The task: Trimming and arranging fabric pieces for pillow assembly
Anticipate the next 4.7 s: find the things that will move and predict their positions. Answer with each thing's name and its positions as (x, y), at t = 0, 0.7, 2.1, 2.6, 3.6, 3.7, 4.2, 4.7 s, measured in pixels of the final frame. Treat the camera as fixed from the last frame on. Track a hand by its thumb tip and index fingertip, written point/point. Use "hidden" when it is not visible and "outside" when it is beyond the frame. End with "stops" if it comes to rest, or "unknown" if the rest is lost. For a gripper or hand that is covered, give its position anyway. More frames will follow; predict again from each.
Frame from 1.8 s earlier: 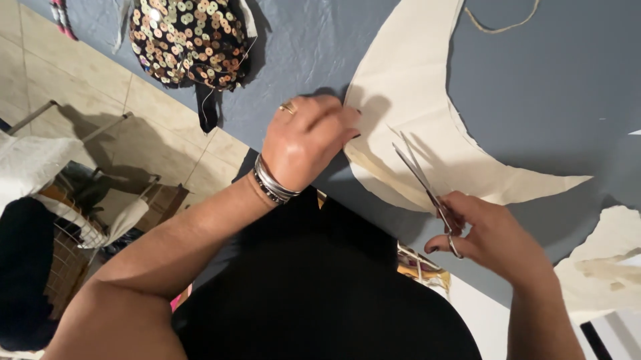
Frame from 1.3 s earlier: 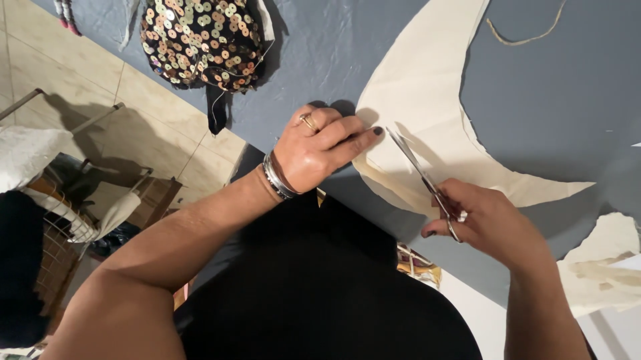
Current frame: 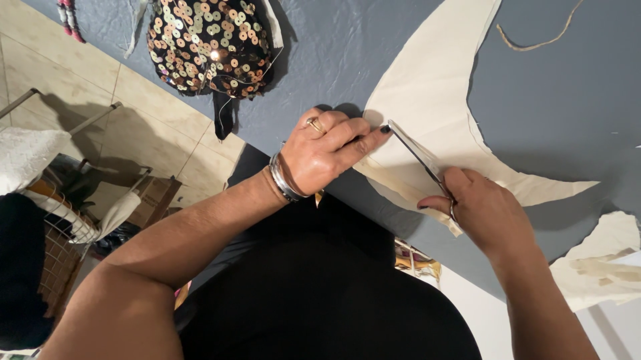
metal scissors: (429, 168) (608, 156) stops
flat cream crescent fabric: (436, 135) (407, 147) (405, 139) stops
cream zipper: (403, 190) (406, 190) (415, 152) (445, 165) (429, 151) (436, 157) (420, 149) (415, 151)
left hand: (367, 137)/(385, 131) (376, 169)/(375, 146) (404, 137)/(379, 139) (436, 147)/(435, 147) (449, 192)/(464, 185) (452, 192)/(472, 186) (497, 188)/(486, 187) (490, 194)/(494, 190)
right hand: (422, 205)/(457, 192) (558, 188)/(591, 178) (459, 175)/(464, 176) (494, 193)/(480, 201) (467, 195)/(469, 195) (490, 204)/(501, 199) (472, 213)/(465, 221) (481, 201)/(488, 206)

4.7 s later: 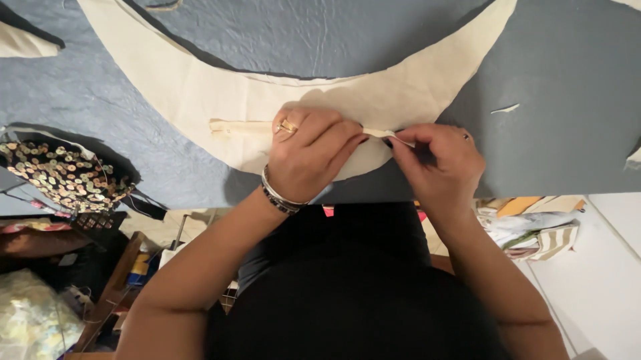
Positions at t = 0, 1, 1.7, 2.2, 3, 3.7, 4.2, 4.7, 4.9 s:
metal scissors: outside outside outside outside (384, 156) (386, 144) (391, 149) (539, 46) (541, 39)
flat cream crescent fabric: (340, 105) (336, 130) (369, 98) (358, 107) (342, 110) (337, 104) (337, 108) (331, 132) (329, 141)
cream zipper: (311, 129) outside stops
left hand: (362, 134)/(360, 128) (334, 132)/(334, 70) (302, 143)/(288, 161) (267, 66)/(247, 34) (247, 71)/(243, 78) (241, 68)/(244, 73) (240, 71)/(247, 77) (250, 149)/(257, 136) (201, 240)/(206, 233)
right hand: (391, 136)/(401, 136) (410, 143)/(425, 139) outside (488, 64)/(525, 18) (360, 216)/(382, 200) (360, 193)/(381, 192) (371, 203)/(388, 198) (503, 143)/(514, 110) (401, 195)/(402, 166)

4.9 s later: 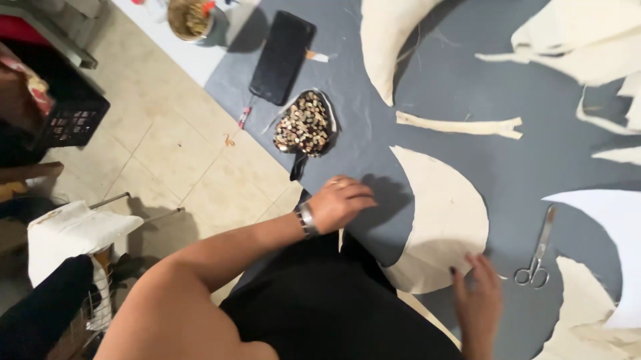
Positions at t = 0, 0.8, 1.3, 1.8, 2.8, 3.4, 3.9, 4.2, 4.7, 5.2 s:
flat cream crescent fabric: (448, 215) (448, 215) (448, 215) (448, 215) (448, 220) (447, 228) (402, 197) (393, 188) (399, 185) (397, 185)
sequined heart cushion: (303, 124) (303, 124) (303, 124) (308, 116) (319, 76) stops
left hand: (360, 204)/(376, 202) (303, 60)/(283, 12) (285, 90)/(289, 55) (291, 129)/(298, 111) (293, 90)/(289, 39) (416, 174)/(429, 144) (338, 159)/(336, 149) (310, 156)/(316, 135) (311, 145)/(317, 132) (341, 158)/(354, 125)
right hand: (456, 270)/(468, 255) (328, 234)/(344, 227) (317, 193)/(330, 185) (306, 132)/(327, 123) (409, 267)/(426, 270) (427, 273)/(441, 284) (413, 241)/(426, 243) (393, 244)/(411, 244) (397, 266)/(418, 264) (399, 240)/(415, 237)

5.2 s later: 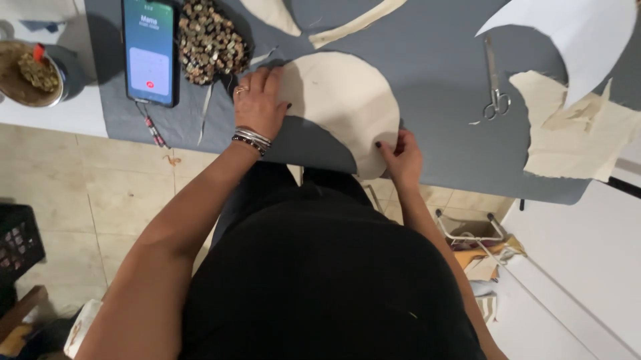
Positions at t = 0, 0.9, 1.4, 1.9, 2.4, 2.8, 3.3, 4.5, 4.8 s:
flat cream crescent fabric: (351, 98) (377, 102) (378, 93) stops
bunch of cream fabric scraps: outside outside outside outside outside (426, 41) (386, 145) (445, 192) (425, 222)
left hand: (287, 108)/(278, 69) (311, 112)/(305, 97) outside outside (484, 22)/(477, 42) (451, 70)/(448, 77) (381, 136)/(389, 126) (437, 281)/(502, 266) (379, 318)/(461, 326)
right hand: (382, 145)/(393, 133) (474, 91)/(497, 65) outside outside outside/(630, 18) outside (471, 222)/(470, 191) (471, 242)/(464, 231) (521, 217)/(485, 197)

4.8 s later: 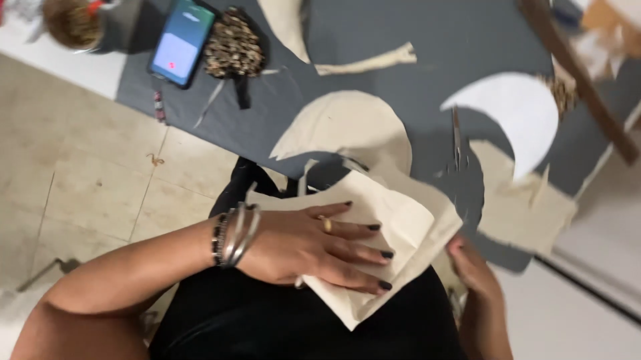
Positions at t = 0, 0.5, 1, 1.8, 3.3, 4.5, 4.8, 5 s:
bunch of cream fabric scraps: (376, 235) (240, 218) (183, 189) (282, 224) (554, 282) (516, 277) (522, 243) (496, 234)
cream fabric offcut with curved edge: (521, 200) (521, 200) (521, 200) (521, 200) (521, 200) (498, 211) (494, 207) (443, 227)
left hand: (312, 275)/(380, 285) (197, 244)/(264, 252) (239, 114)/(277, 109) (252, 227)/(300, 208) (531, 290)/(555, 269) (486, 273)/(509, 262) (499, 245)/(502, 236) (486, 231)/(492, 227)
right hand: (454, 238)/(429, 222) (268, 306)/(241, 207) (178, 256)/(156, 218) (305, 271)/(298, 228) (543, 194)/(555, 187) (446, 229)/(441, 221) (430, 234)/(426, 227) (436, 245)/(434, 236)

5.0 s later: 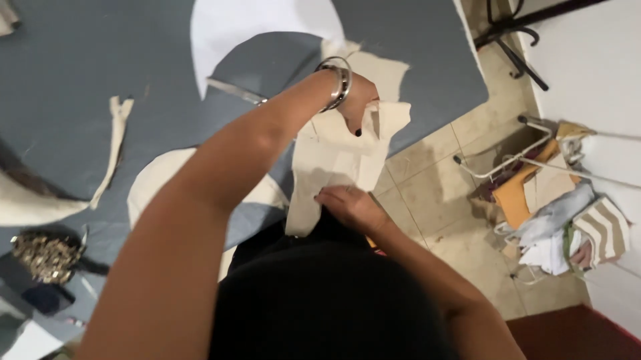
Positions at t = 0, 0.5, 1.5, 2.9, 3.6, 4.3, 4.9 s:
bunch of cream fabric scraps: (366, 130) (357, 102) (360, 124) (96, 313) (68, 300) (34, 324) outside
cream fabric offcut with curved edge: (335, 165) (354, 125) hidden hidden hidden hidden hidden
left hand: (358, 135)/(369, 116) (364, 66)/(374, 55) (363, 102)/(360, 109) (107, 307)/(117, 286) (90, 326)/(75, 311) (53, 350)/(48, 334) outside
right hand: (328, 203)/(319, 197) (385, 99)/(388, 89) (368, 119)/(362, 101) (61, 329)/(86, 299) outside outside outside

